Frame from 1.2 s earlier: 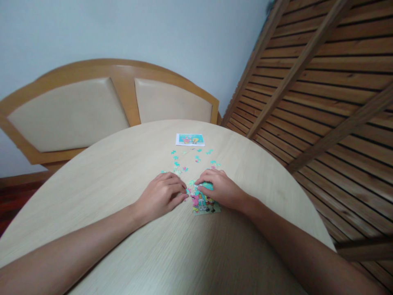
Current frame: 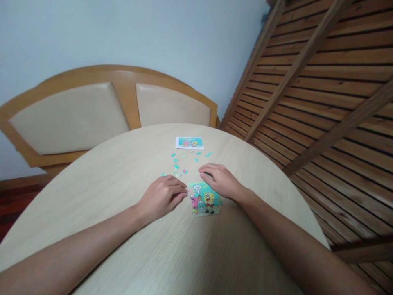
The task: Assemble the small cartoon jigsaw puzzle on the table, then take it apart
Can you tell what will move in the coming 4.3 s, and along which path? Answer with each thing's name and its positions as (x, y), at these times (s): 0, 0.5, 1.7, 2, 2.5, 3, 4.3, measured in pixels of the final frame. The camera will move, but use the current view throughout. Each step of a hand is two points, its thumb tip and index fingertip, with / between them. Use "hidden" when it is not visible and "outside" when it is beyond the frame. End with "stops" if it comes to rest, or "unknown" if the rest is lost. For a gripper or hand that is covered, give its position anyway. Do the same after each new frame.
pink and turquoise puzzle piece: hidden hidden (209, 171) (206, 170) (194, 183) (191, 188) (191, 192)
right hand: (200, 174)/(196, 174) (203, 172)/(204, 169) (206, 173)/(206, 170) (206, 172)/(205, 168) (196, 185)/(193, 183) (195, 189)/(191, 187) (192, 194)/(191, 191)

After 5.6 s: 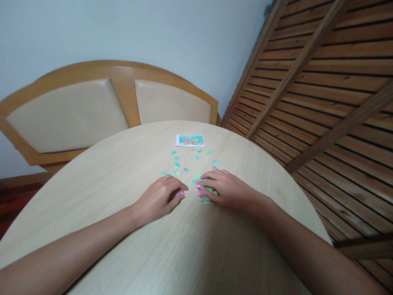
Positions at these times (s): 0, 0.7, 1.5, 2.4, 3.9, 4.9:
partly assembled cartoon jigsaw puzzle: (207, 191) (203, 195) (202, 195) (205, 194) (206, 199) (202, 201)
bright pink puzzle piece: (182, 193) (186, 196) (191, 197) (192, 198) (192, 203) (192, 203)
pink-patterned puzzle piece: (214, 168) (214, 168) (214, 168) (217, 170) (192, 188) (191, 195)
left hand: (183, 194)/(187, 192) (189, 197)/(192, 197) (191, 201)/(192, 202) (190, 221)/(202, 204) (188, 188)/(188, 190) (189, 195)/(194, 194)
right hand: (202, 193)/(196, 186) (196, 204)/(191, 188) (195, 208)/(190, 190) (219, 171)/(216, 169) (199, 199)/(199, 185) (194, 206)/(191, 194)

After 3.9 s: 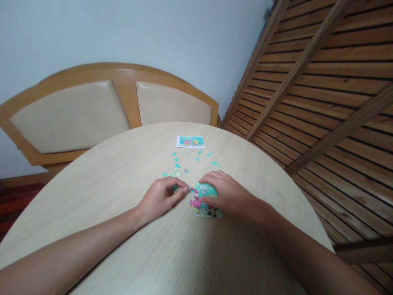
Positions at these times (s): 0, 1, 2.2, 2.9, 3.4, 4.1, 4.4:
left hand: (187, 189)/(188, 191) (188, 196)/(194, 195) (187, 202)/(192, 203) stops
right hand: (199, 200)/(199, 186) (194, 207)/(191, 195) (199, 200)/(193, 196) (199, 200)/(194, 195) (199, 200)/(192, 195) (200, 199)/(193, 192) (198, 171)/(194, 169)

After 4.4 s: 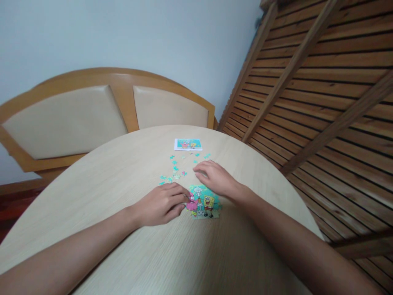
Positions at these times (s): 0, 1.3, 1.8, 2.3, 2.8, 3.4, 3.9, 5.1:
yellowish puzzle piece: (191, 154) (207, 179) (205, 177) (188, 194) (187, 203) (188, 207) (190, 209) hidden
left hand: (184, 206)/(191, 206) (176, 192)/(183, 187) (180, 197)/(186, 197) (187, 198)/(189, 193) (186, 204)/(187, 207) (185, 208)/(188, 209) (188, 211)/(189, 212) (186, 199)/(189, 180)
right hand: (196, 173)/(193, 172) (207, 179)/(206, 179) (207, 178)/(204, 179) (188, 193)/(189, 194) (196, 217)/(190, 196) (198, 212)/(190, 193) stops

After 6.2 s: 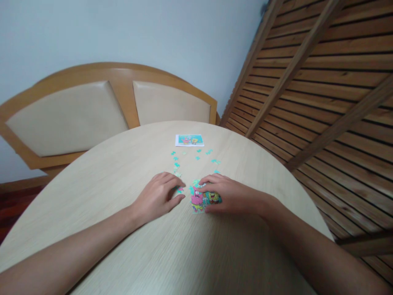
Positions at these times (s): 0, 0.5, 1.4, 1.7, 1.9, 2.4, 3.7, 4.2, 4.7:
turquoise puzzle piece with pink tip: (181, 190) (182, 191) (188, 194) (187, 196) (187, 196) (186, 196) hidden hidden hidden
pale green puzzle piece: (178, 174) (178, 174) (178, 174) (178, 174) (178, 174) (177, 176) (183, 193) (186, 201) (187, 201)
left hand: (184, 195)/(185, 188) (183, 193)/(186, 189) (190, 197)/(189, 194) (190, 197)/(189, 198) (189, 198)/(189, 199) (170, 185)/(175, 179) (179, 192)/(187, 190) (186, 203)/(189, 200) (187, 204)/(188, 201)
right hand: (205, 212)/(196, 195) (205, 212)/(196, 195) (201, 213)/(193, 195) (201, 213)/(193, 195) (201, 212)/(193, 195) (203, 211)/(194, 193) (207, 204)/(200, 188) (207, 203)/(200, 188) (205, 204)/(197, 189)

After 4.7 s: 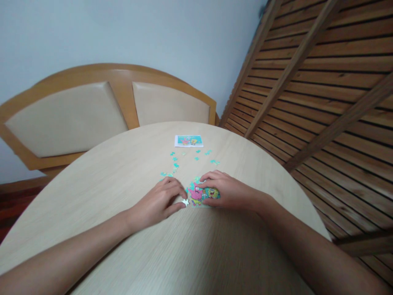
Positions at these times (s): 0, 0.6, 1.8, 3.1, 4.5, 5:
pale turquoise puzzle piece: (174, 170) (174, 170) (174, 170) (175, 173) (180, 189) (182, 195)
left hand: (186, 204)/(187, 201) (188, 207)/(187, 203) (170, 190)/(176, 183) (174, 184)/(177, 175) (181, 193)/(186, 182) (182, 202)/(187, 190)

